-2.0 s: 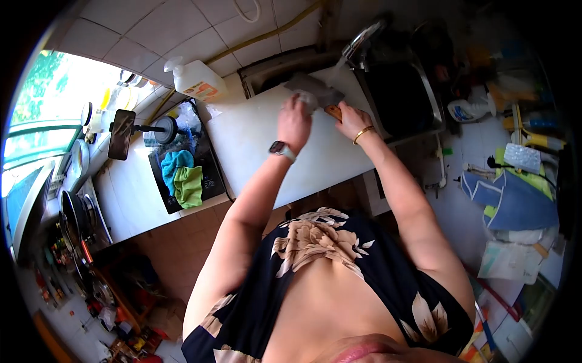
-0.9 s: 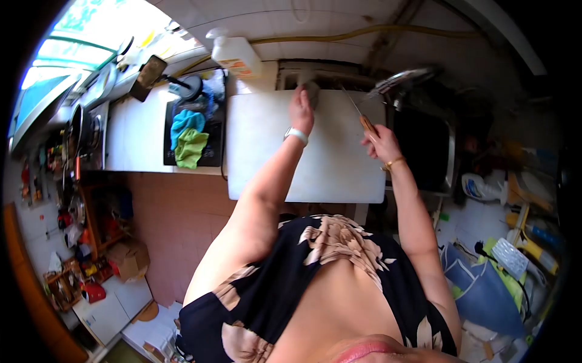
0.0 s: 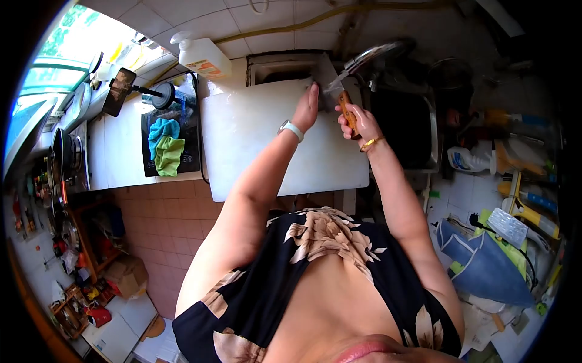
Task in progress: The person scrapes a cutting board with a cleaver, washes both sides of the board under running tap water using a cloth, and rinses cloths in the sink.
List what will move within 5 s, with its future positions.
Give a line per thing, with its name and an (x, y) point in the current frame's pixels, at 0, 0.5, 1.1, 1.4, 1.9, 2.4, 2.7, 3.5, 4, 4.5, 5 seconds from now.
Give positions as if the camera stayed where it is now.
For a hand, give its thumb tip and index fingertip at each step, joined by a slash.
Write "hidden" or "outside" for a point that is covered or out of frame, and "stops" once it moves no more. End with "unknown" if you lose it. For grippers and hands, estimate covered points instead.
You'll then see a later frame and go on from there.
cleaver with wooden handle: (334, 88) (342, 111) (398, 148) stops
small gray dishcloth: (322, 96) (304, 94) (313, 100) (310, 106) (310, 106) (307, 102) (286, 104) (342, 115) (324, 98) (209, 121) (218, 102)
large white cutting board: (284, 138) (284, 138) (284, 138) (284, 139) (288, 139) (280, 146) (282, 148) (277, 148) (279, 146) (288, 139) (288, 141)
left hand: (315, 87)/(317, 85) (296, 78)/(299, 80) (329, 123)/(325, 107) (287, 137)/(285, 126) (209, 176)/(217, 181) (212, 183)/(215, 181) (213, 183)/(216, 181) (212, 183)/(215, 185) (204, 180)/(211, 184) (213, 182)/(212, 181) (215, 186)/(212, 184)
right hand: (349, 104)/(340, 111) (359, 137)/(358, 144) (403, 156)/(409, 153) (365, 140)/(366, 126) (348, 120)/(360, 108) (314, 98)/(323, 92) (271, 130)/(269, 118) (348, 124)/(344, 121) (307, 95)/(307, 92) (206, 146)/(195, 137) (205, 108)/(200, 104)

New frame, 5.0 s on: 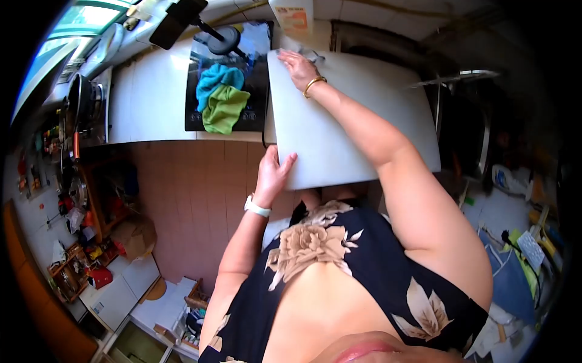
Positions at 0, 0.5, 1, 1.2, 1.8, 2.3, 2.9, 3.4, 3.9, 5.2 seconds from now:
small gray dishcloth: (309, 58) (372, 133) (399, 74) (384, 74) (427, 97) (312, 50) (377, 138) (322, 125) (427, 95) (440, 153)
left hand: (296, 153)/(289, 151) (278, 149)/(285, 159) (279, 147)/(285, 148) (282, 140)/(289, 140) (289, 138)/(288, 148) (291, 141)/(289, 142) (290, 145)/(291, 145) (281, 137)/(289, 137) (289, 143)/(290, 146) (292, 139)/(294, 144)
right hand: (286, 62)/(279, 56) (368, 152)/(357, 143) (404, 63)/(402, 59) (379, 78)/(376, 76) (425, 96)/(425, 94) (293, 57)/(286, 48) (372, 158)/(362, 148) (311, 144)/(300, 135) (424, 91)/(420, 85) (429, 154)/(424, 154)

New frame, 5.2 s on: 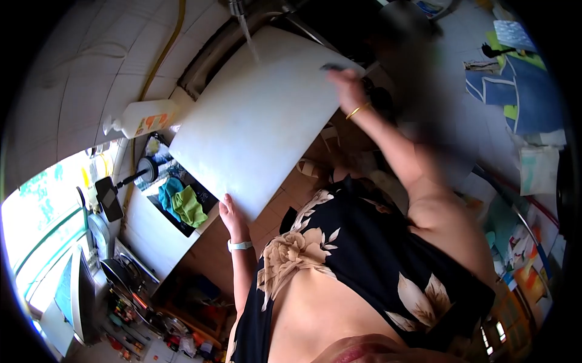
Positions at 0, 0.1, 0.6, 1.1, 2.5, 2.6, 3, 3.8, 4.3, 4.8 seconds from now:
small gray dishcloth: (333, 68) (302, 106) (364, 64) (360, 70) (245, 68) (242, 69) (207, 89) (200, 189) (230, 212) (230, 223)
large white cutting board: (257, 118) (261, 117) (264, 112) (262, 113) (253, 125) (252, 125) (242, 133) (237, 154) (225, 162) (223, 160)
left hand: (225, 194)/(234, 193) (226, 193)/(235, 194) (228, 193)/(234, 195) (228, 193)/(231, 193) (224, 195)/(231, 196) (227, 196)/(233, 198) (226, 198)/(231, 196) (232, 204)/(241, 199) (212, 220)/(234, 195) (198, 217)/(218, 186)
right hand: (332, 78)/(331, 82) (306, 118)/(301, 117) (366, 75)/(365, 65) (365, 73)/(365, 66) (223, 83)/(219, 77) (219, 83)/(213, 78) (208, 87)/(205, 87) (214, 185)/(213, 190) (232, 208)/(231, 206) (248, 224)/(244, 227)

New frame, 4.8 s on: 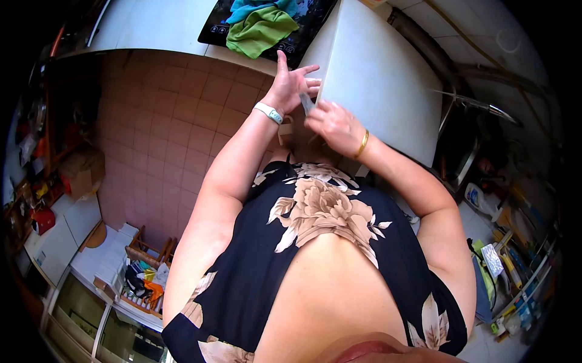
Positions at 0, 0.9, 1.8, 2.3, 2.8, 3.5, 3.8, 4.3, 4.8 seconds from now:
small gray dishcloth: (307, 103) (409, 146) (428, 151) (445, 106) (408, 139) (393, 129) (439, 124) (453, 132) (453, 132)
large white cutting board: (382, 83) (402, 88) (396, 99) (397, 100) (396, 98) (396, 97) (399, 97) (398, 92) (393, 94)
chrome gooseneck faucet: (496, 111) (496, 111) hidden hidden hidden hidden hidden (460, 80) (460, 64)
left hand: (280, 51)/(321, 68) (346, 74)/(344, 78) (345, 78)/(337, 78) (349, 78)/(344, 80) (345, 77)/(339, 77) (343, 73)/(336, 72) (345, 75)/(340, 78) (340, 75)/(334, 78) (335, 75)/(327, 81)
right hand: (322, 129)/(314, 124) (405, 152)/(409, 149) (421, 140)/(423, 140) (435, 95)/(436, 94) (382, 140)/(386, 141) (372, 130)/(375, 131) (432, 113)/(434, 112) (449, 97)/(448, 97) (447, 158)/(447, 155)

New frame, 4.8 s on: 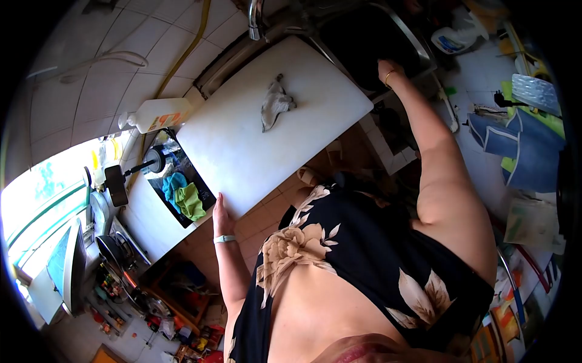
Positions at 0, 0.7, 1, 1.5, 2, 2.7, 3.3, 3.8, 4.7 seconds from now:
cleaver with wooden handle: hidden (369, 133) (315, 177) (246, 200) (287, 171) (283, 171) (244, 193) (259, 184) (302, 151)
large white cutting board: (268, 123) (267, 131) (260, 143) (262, 137) (267, 136) (270, 130) (266, 127) stops
left hand: (221, 193)/(229, 191) (233, 191)/(238, 196) (225, 186)/(234, 178) (223, 176)/(234, 162) (232, 174)/(237, 165) (232, 169)/(237, 161) (225, 163)/(237, 152) (229, 168)/(235, 158) (227, 164)/(234, 159)
right hand: (382, 64)/(381, 60) (368, 163)/(371, 163) (316, 204)/(318, 201) (272, 219)/(273, 214) (297, 197)/(301, 195) (299, 197)/(306, 195) (271, 215)/(274, 211) (279, 205)/(282, 203) (307, 183)/(312, 182)

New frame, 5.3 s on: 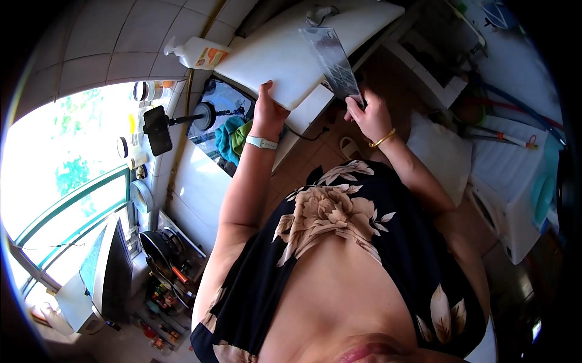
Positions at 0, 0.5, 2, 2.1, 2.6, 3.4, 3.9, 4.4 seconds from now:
cleaver with wooden handle: (334, 64) (299, 89) (299, 84) (300, 80) (307, 79) (318, 66) (301, 70) (317, 59)
left hand: (273, 81)/(282, 79) (268, 79)/(282, 79) (267, 79)/(277, 73) (267, 78)/(278, 69) (261, 80)/(271, 71) (255, 84)/(263, 78) stops
right hand: (347, 96)/(349, 96) (318, 121)/(320, 116) (327, 109)/(331, 107) (328, 106)/(330, 104) (339, 99)/(342, 97) (345, 88)/(346, 82) (330, 91)/(333, 90) (340, 83)/(344, 80)

